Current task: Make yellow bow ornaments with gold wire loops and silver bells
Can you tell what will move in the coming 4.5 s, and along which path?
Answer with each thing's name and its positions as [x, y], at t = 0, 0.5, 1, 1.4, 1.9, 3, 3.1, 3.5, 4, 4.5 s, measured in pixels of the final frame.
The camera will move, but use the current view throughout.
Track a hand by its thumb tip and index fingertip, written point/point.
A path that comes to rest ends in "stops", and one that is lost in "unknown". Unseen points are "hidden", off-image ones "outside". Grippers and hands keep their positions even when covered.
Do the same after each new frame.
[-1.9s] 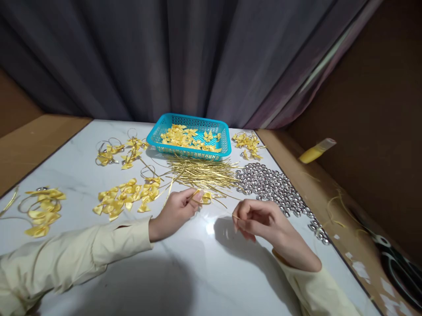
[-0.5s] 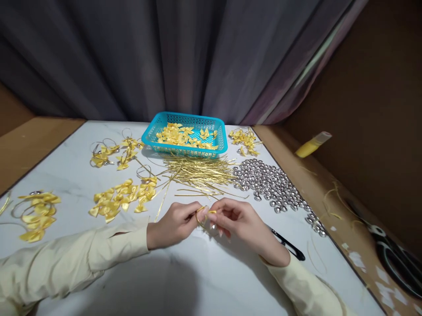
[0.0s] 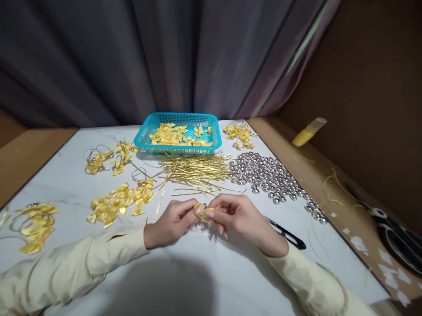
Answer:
left hand: [201, 208]/[190, 224] [201, 210]/[190, 224] [200, 204]/[192, 219] [201, 205]/[195, 218] [201, 211]/[198, 220] [204, 216]/[199, 227] [204, 216]/[198, 228] [202, 212]/[196, 223] [201, 207]/[192, 221] [200, 201]/[189, 216]
right hand: [202, 215]/[210, 218] [203, 213]/[208, 219] [211, 212]/[207, 214] [202, 223]/[193, 218] [198, 221]/[195, 226] [224, 192]/[223, 199] [222, 194]/[222, 203] [225, 189]/[228, 203] [230, 190]/[225, 185] [227, 198]/[223, 197]

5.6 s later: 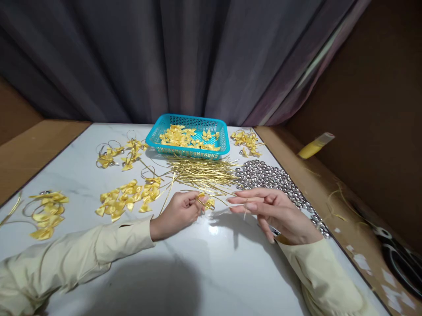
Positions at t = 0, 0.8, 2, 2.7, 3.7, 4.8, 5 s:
right hand: [248, 206]/[238, 196] [235, 201]/[234, 208] [225, 215]/[214, 209] [228, 217]/[213, 208] [227, 222]/[215, 214] [212, 215]/[209, 227] [212, 213]/[210, 226]

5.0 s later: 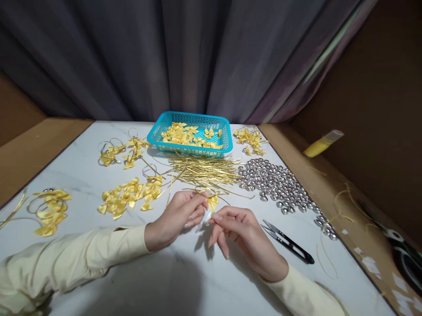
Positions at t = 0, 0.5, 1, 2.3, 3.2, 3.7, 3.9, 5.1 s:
yellow bow ornament with gold wire loop: [212, 202] [212, 203] [213, 204] [213, 205] [214, 208] [216, 209] stops
left hand: [211, 193]/[206, 210] [211, 193]/[206, 210] [211, 196]/[205, 212] [213, 198]/[206, 211] [214, 205]/[206, 218] [218, 208]/[205, 222] [218, 206]/[204, 221] [220, 206]/[207, 223]
right hand: [214, 213]/[212, 227] [216, 211]/[213, 223] [214, 214]/[214, 228] [215, 215]/[214, 226] [217, 218]/[211, 226] [221, 218]/[215, 229] [225, 218]/[217, 228] [227, 220]/[219, 231]

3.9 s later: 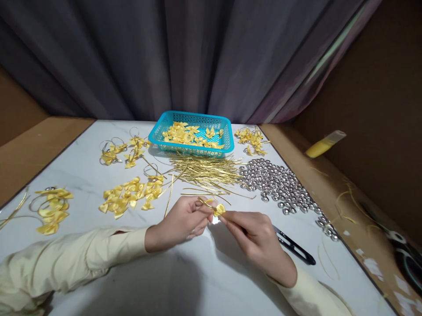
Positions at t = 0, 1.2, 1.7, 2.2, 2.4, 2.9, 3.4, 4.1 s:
right hand: [227, 218]/[218, 228] [228, 220]/[221, 231] [227, 221]/[222, 238] [224, 220]/[217, 234] [224, 219]/[216, 231] [223, 219]/[217, 234] stops

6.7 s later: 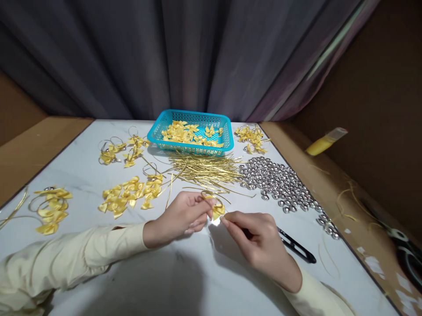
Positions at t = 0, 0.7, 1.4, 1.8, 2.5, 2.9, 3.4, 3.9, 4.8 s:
yellow bow ornament with gold wire loop: [217, 209] [217, 210] [217, 211] [217, 210] [218, 213] [219, 214] [218, 214] [218, 215] [217, 218]
left hand: [221, 201]/[211, 216] [219, 206]/[210, 217] [221, 207]/[210, 223] [221, 206]/[210, 222] [217, 205]/[202, 223] [218, 205]/[200, 225] [220, 203]/[209, 225] [218, 207]/[204, 226] [212, 211]/[200, 233]
right hand: [228, 220]/[223, 234] [227, 219]/[220, 230] [227, 220]/[221, 233] [226, 218]/[222, 235] [223, 221]/[219, 235] [224, 222]/[216, 232] [224, 222]/[211, 226] [223, 224]/[209, 228] [222, 226]/[214, 236]

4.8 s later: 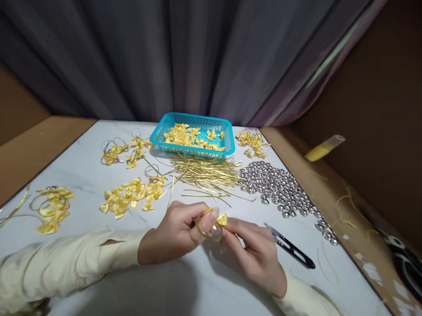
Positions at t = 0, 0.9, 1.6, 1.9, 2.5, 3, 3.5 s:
left hand: [215, 214]/[203, 236] [214, 212]/[196, 231] [217, 209]/[206, 232] [215, 212]/[202, 235] [218, 208]/[199, 225] [220, 209]/[199, 229] [217, 214]/[198, 234]
right hand: [224, 230]/[217, 239] [230, 233]/[217, 231] [223, 227]/[214, 235] [224, 231]/[213, 240] [223, 231]/[214, 230] [226, 235]/[215, 245] [225, 233]/[215, 240]

